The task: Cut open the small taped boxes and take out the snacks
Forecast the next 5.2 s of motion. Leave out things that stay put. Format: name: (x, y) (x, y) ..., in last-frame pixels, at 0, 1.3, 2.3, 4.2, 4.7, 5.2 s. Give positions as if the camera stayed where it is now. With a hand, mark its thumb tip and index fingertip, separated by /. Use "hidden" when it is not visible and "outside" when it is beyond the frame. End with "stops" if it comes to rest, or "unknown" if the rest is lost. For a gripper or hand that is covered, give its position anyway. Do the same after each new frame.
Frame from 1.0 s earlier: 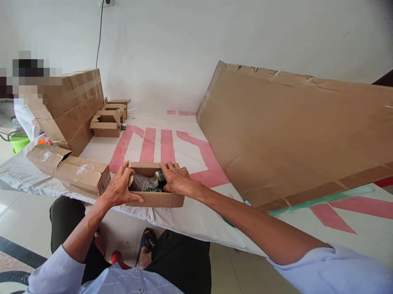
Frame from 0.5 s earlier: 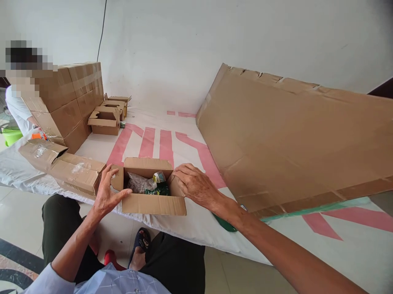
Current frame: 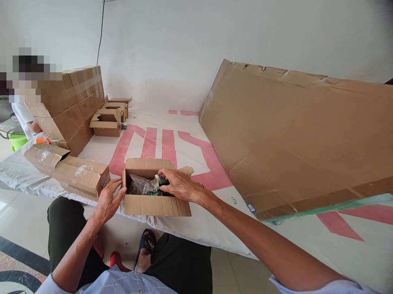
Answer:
small cardboard box: (155, 189) (156, 195) (156, 195) (141, 142) (104, 139) (101, 141)
green and clear snack bag: (149, 185) (165, 155) (134, 150) (180, 142) (128, 140) hidden
right hand: (163, 186)/(158, 178) (152, 109)/(157, 115) (143, 160)/(139, 158) (178, 150)/(178, 148) (124, 140)/(127, 139) (112, 130)/(114, 128)

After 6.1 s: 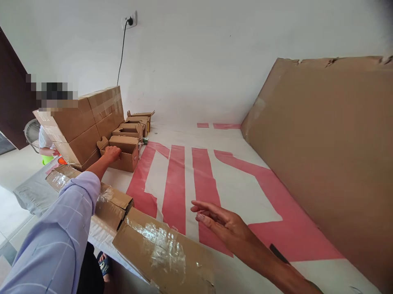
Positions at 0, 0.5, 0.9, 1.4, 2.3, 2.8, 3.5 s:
small taped cardboard box: (163, 253) (163, 253) (169, 273) (197, 279) outside (201, 292) outside
green utility knife: (279, 255) (279, 255) (279, 255) (295, 272) (225, 239) (225, 238) (214, 228)
left hand: (118, 159)/(118, 156) (114, 164)/(116, 151) (131, 224)/(133, 210) (147, 228)/(153, 222) (157, 252)/(156, 242) (154, 245)/(161, 243) (159, 256)/(170, 236)
right hand: (197, 211)/(189, 204) outside/(210, 243) outside/(212, 243) outside/(304, 289) (229, 280)/(216, 263) (222, 278)/(210, 264) (208, 260)/(210, 266)

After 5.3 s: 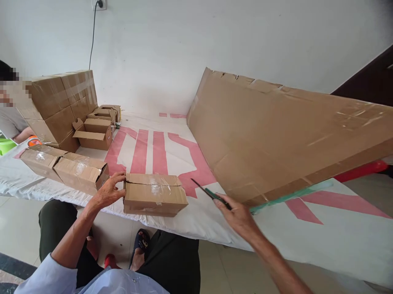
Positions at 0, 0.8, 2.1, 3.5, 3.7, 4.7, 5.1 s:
green utility knife: (214, 196) (203, 198) (207, 184) hidden hidden (216, 220) (216, 220)
left hand: (126, 192)/(134, 181) (126, 193)/(138, 181) (123, 194)/(135, 171) (133, 205)/(132, 179) (141, 206)/(140, 182) (142, 212)/(139, 188) (145, 211)/(135, 191)
right hand: (215, 200)/(212, 198) (199, 199)/(201, 198) (213, 177)/(211, 181) (158, 191)/(162, 193) (171, 185)/(175, 190) (164, 189)/(166, 194) (161, 188)/(163, 192)

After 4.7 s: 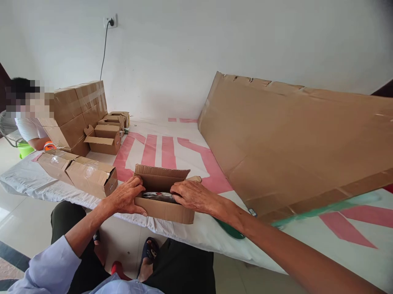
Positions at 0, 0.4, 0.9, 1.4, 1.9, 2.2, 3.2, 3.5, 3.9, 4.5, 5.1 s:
small taped cardboard box: (164, 196) (165, 195) (165, 200) (164, 204) (164, 204) (164, 204) (164, 204) (164, 204) (164, 198) (103, 149) (91, 148)
white snack pouch: (158, 196) (161, 195) (175, 176) (166, 169) (144, 149) (147, 151) (148, 154) (166, 146) (192, 148) (138, 153) (123, 154)
left hand: (151, 217)/(148, 193) (153, 216)/(143, 195) (144, 196)/(144, 185) (143, 169)/(144, 163) (136, 152)/(134, 153) (138, 155)/(135, 154) (138, 155)/(136, 156) (147, 168)/(142, 158) (151, 193)/(153, 195) (91, 153)/(93, 155) (77, 155)/(78, 159)
right hand: (174, 194)/(175, 199) (170, 193)/(172, 197) (187, 170)/(196, 181) (179, 152)/(194, 165) (162, 148)/(157, 148) (162, 151)/(158, 151) (161, 154)/(158, 153) (177, 152)/(178, 146) (193, 155)/(200, 157) (143, 158)/(145, 159) (129, 159)/(129, 159)

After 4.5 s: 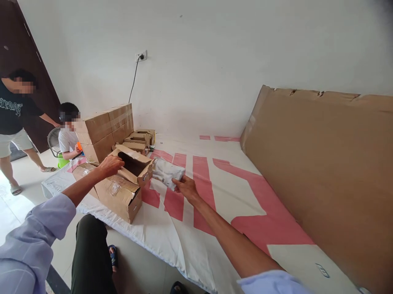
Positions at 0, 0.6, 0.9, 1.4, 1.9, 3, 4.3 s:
small taped cardboard box: (131, 166) (120, 163) (122, 166) (123, 168) (126, 169) (134, 156) (131, 156)
white snack pouch: (167, 173) (150, 173) (149, 172) (150, 173) hidden hidden hidden
small taped cardboard box: (118, 196) (118, 196) (118, 196) (118, 196) (118, 196) (118, 196) (136, 210)
left hand: (119, 168)/(120, 170) (105, 169)/(106, 173) (105, 171)/(106, 175) (105, 171)/(104, 176) (113, 173)/(118, 171) (128, 159)/(128, 159) (125, 194)/(120, 193)
right hand: (172, 179)/(174, 179) (155, 177)/(155, 177) (155, 176)/(155, 176) (157, 176)/(158, 177) (135, 170)/(138, 172) (142, 157)/(144, 157) (244, 248)/(252, 245)

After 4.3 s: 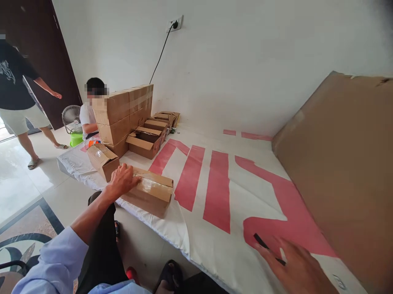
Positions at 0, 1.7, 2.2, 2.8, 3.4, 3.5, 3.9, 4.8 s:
small taped cardboard box: (147, 191) (192, 211) (195, 211) (193, 209) (199, 211) (199, 212) (195, 207) (190, 215)
clear-wrapped bread snack: hidden hidden hidden hidden (216, 205) (216, 205) (216, 205) (191, 207)
green utility knife: (273, 252) hidden (190, 186) (234, 201) (292, 254) (298, 250) (317, 274) (317, 274)
left hand: (137, 176)/(132, 174) (161, 202)/(167, 190) (163, 199)/(171, 187) (162, 197)/(170, 186) (170, 199)/(172, 181) (170, 205)/(171, 181) (165, 219)/(171, 175) (165, 224)/(174, 183)

